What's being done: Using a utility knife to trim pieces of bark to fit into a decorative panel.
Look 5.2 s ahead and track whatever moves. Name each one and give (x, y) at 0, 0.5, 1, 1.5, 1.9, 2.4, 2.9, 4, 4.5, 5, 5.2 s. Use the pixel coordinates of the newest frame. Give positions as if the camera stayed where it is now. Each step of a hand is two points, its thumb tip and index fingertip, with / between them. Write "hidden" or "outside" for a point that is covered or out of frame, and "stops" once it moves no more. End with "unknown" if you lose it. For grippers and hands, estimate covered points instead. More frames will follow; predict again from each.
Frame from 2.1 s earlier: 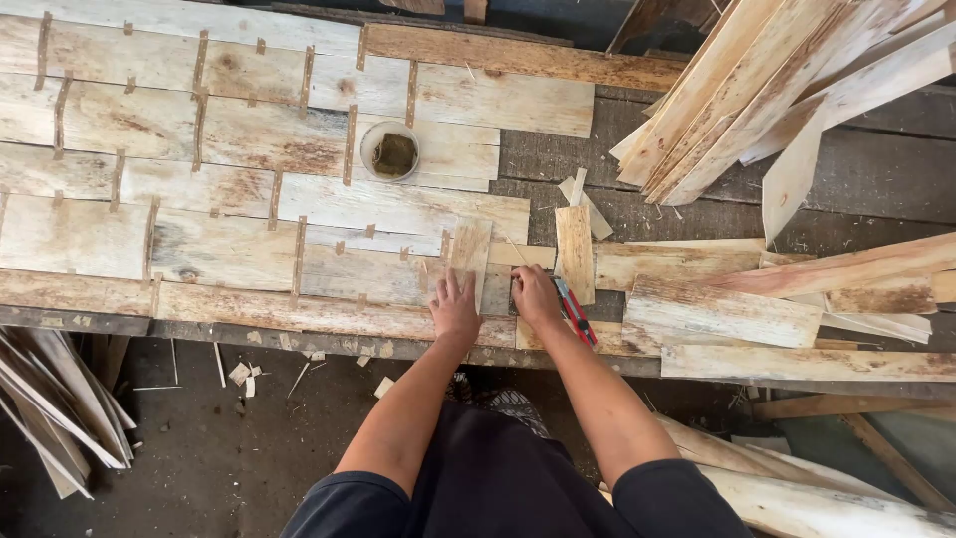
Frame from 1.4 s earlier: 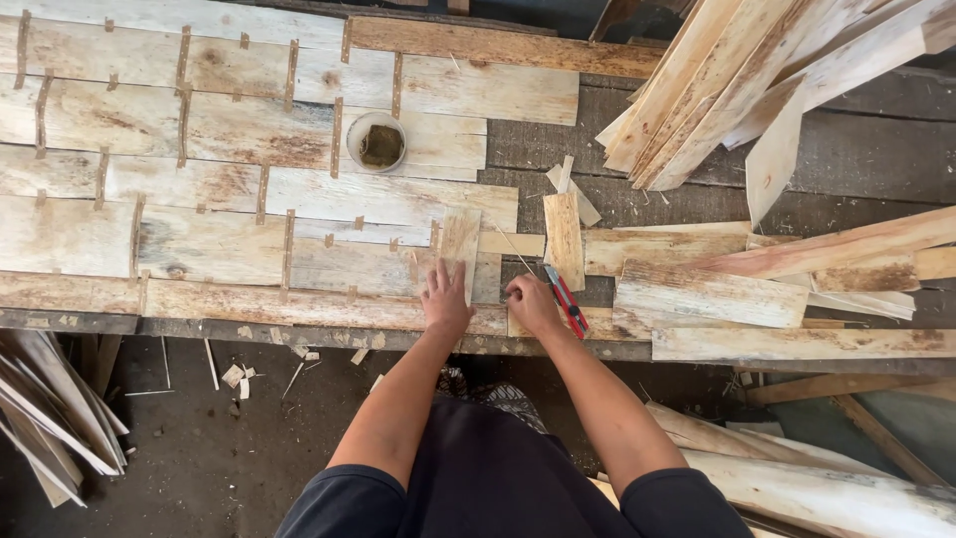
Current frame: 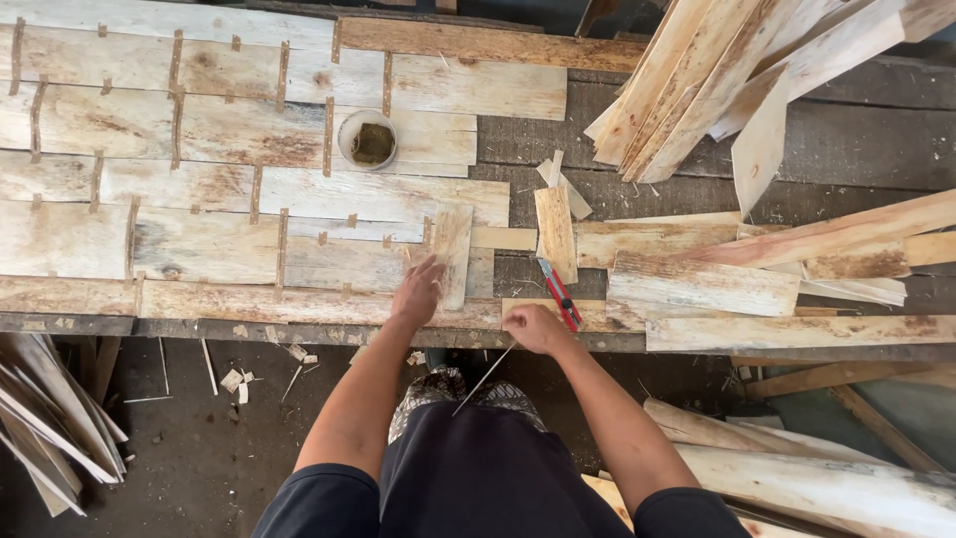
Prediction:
pale rectangular bark piece: (450, 251) (450, 250) (450, 250) (452, 249) (451, 250) (451, 247) (446, 248) (440, 253) (359, 238) (337, 235) (337, 235)
left hand: (433, 287)/(442, 265) (442, 292)/(440, 265) (446, 296)/(441, 264) (449, 295)/(441, 262) (448, 296)/(442, 263) (449, 294)/(442, 261) (450, 303)/(441, 264) (459, 308)/(426, 259) (373, 287)/(340, 246) (380, 239)/(372, 208) (399, 217)/(392, 186)
right hand: (507, 326)/(504, 324) (516, 292)/(518, 288) (499, 308)/(495, 310) (494, 286)/(494, 281) (495, 283)/(498, 283) (494, 338)/(487, 334) (489, 305)/(507, 272) (507, 321)/(514, 321) (462, 281)/(463, 278) (444, 234)/(451, 218) (443, 218)/(452, 201)

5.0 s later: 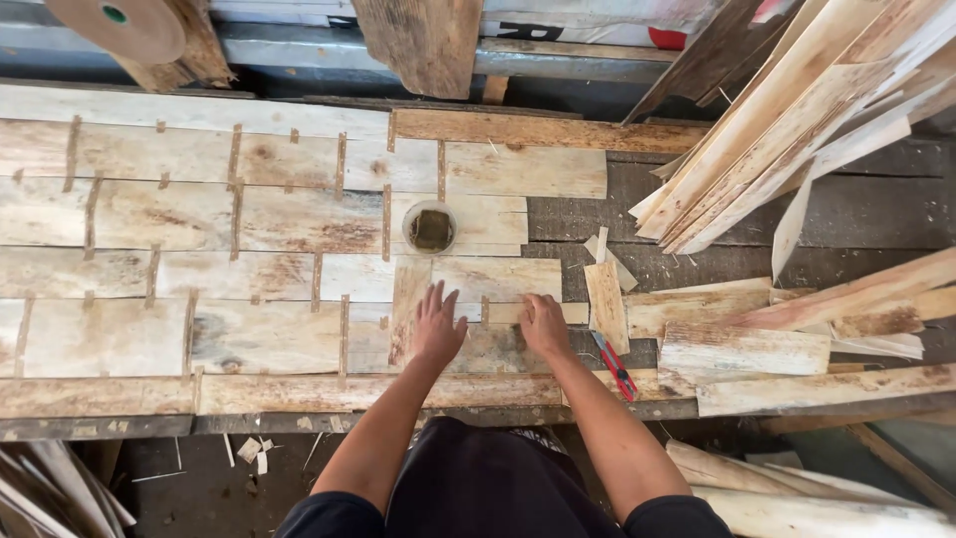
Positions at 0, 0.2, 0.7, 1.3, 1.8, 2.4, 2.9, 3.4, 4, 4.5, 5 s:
red utility knife: (614, 366) (614, 366) (614, 366) (614, 366) (614, 366) (614, 366) (614, 366) (614, 366) (607, 348) (592, 324) (543, 254)
left hand: (464, 319)/(453, 288) (481, 297)/(471, 267) (489, 277)/(487, 242) (491, 276)/(489, 240) (489, 277)/(490, 243) (488, 281)/(488, 241) (486, 281)/(491, 243) (487, 283)/(492, 248) (544, 328)/(546, 300) (522, 285)/(514, 258) (516, 276)/(512, 243)
right hand: (524, 311)/(528, 295) (521, 295)/(526, 277) (510, 268)/(524, 246) (512, 265)/(521, 246) (518, 261)/(536, 233) (516, 264)/(523, 250) (517, 265)/(521, 251) (533, 276)/(533, 261) (609, 348)/(626, 335) (602, 325)/(611, 310) (560, 255)/(556, 234)

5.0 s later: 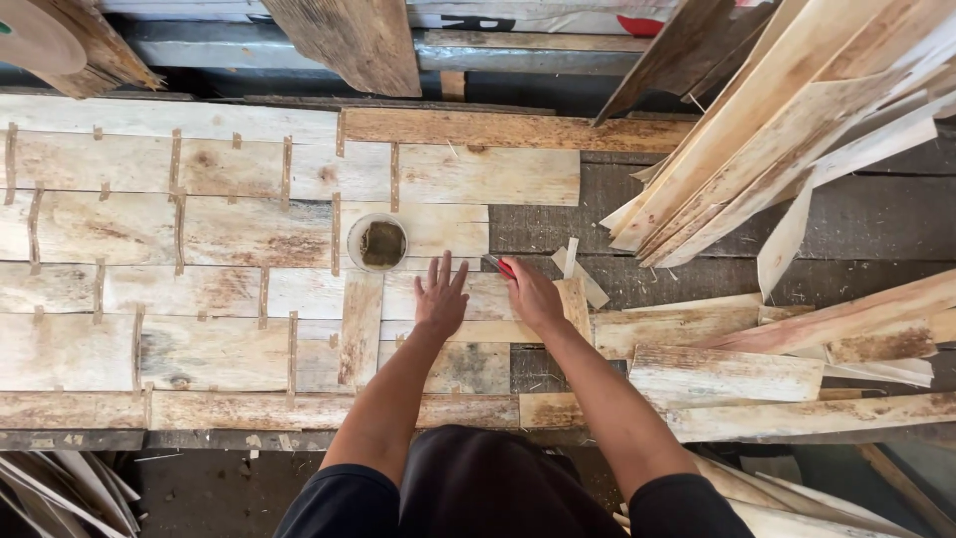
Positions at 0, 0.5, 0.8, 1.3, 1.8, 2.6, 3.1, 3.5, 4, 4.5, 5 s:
red utility knife: (503, 269) (491, 258) (489, 257) (485, 253) (487, 252) (509, 261) (502, 261) (536, 270) (526, 276) (538, 294) (531, 281)
left hand: (467, 296)/(465, 260) (465, 298)/(464, 261) (466, 297)/(465, 260) (465, 297)/(466, 260) (465, 298)/(464, 260) (466, 297)/(465, 260) (465, 300)/(465, 262) (465, 299)/(464, 261) (462, 304)/(457, 270) (413, 311)/(412, 303) (376, 327)/(338, 313)
right hand: (508, 280)/(505, 257) (515, 269)/(491, 253) (516, 265)/(489, 252) (502, 257)/(484, 248) (505, 256)/(493, 256) (530, 266)/(512, 256) (514, 269)/(507, 255) (542, 281)/(544, 267) (526, 292)/(533, 263) (455, 305)/(459, 298) (522, 309)/(534, 293)

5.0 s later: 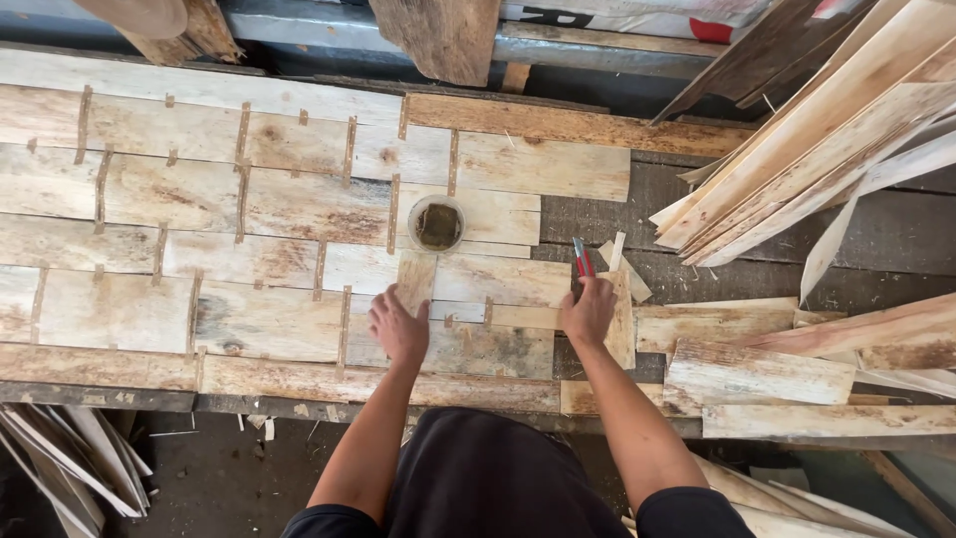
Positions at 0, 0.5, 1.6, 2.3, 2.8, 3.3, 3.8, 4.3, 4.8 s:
red utility knife: (584, 266) (580, 281) (574, 274) (571, 272) (570, 271) (577, 237) (551, 217) stops
pale rectangular bark piece: (412, 296) (426, 310) (521, 241) (523, 237) stops
left hand: (427, 304)/(391, 288) (419, 309)/(422, 315) (511, 242)/(504, 236) (512, 240)/(503, 233) (509, 239)/(519, 217) (514, 243)/(531, 205) (519, 239)/(530, 206) (519, 240)/(530, 205) (531, 242)/(531, 206)
right hand: (570, 294)/(583, 279) (580, 302)/(593, 288) (564, 291)/(578, 293) (563, 292)/(576, 292) (562, 290)/(575, 290) (561, 253)/(577, 238) (541, 235)/(562, 213) (539, 234)/(559, 212) (529, 233)/(556, 216)

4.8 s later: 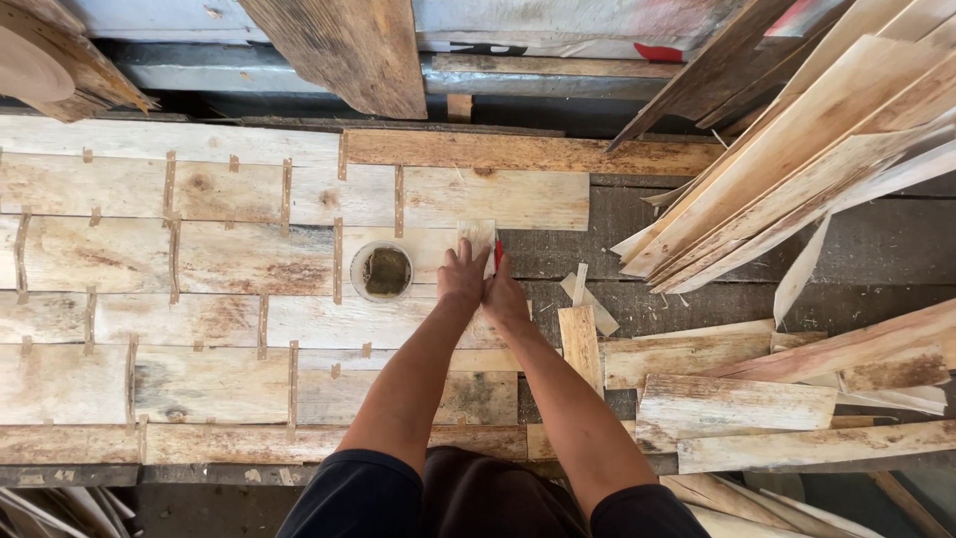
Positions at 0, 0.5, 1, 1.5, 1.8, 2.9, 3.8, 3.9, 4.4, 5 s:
red utility knife: (497, 256) (500, 261) (499, 275) (499, 291) (501, 310) (504, 257) (500, 253) (500, 249) (504, 272) (506, 252)
right hand: (483, 275)/(512, 252) (489, 281)/(512, 256) (490, 298)/(514, 267) (491, 310)/(514, 284) (494, 332)/(514, 304) (499, 276)/(523, 246) (497, 267)/(516, 235) (496, 264)/(515, 234) (500, 290)/(515, 259) (503, 267)/(522, 237)

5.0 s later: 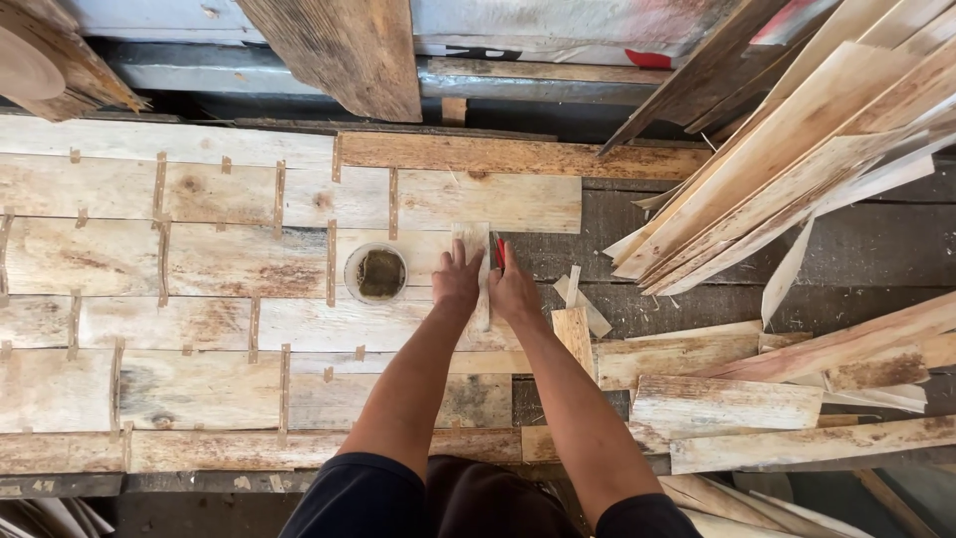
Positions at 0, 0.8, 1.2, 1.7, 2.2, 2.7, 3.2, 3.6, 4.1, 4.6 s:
red utility knife: (500, 254) (495, 255) (508, 261) (497, 254) (494, 273) (499, 295) (498, 276) (494, 281) (499, 274) (495, 255)
right hand: (498, 269)/(516, 239) (493, 270)/(507, 239) (505, 274)/(521, 246) (496, 268)/(511, 238) (489, 290)/(507, 259) (499, 310)/(511, 282) (495, 292)/(511, 263) (485, 298)/(504, 266) (496, 293)/(513, 265) (493, 271)/(510, 240)

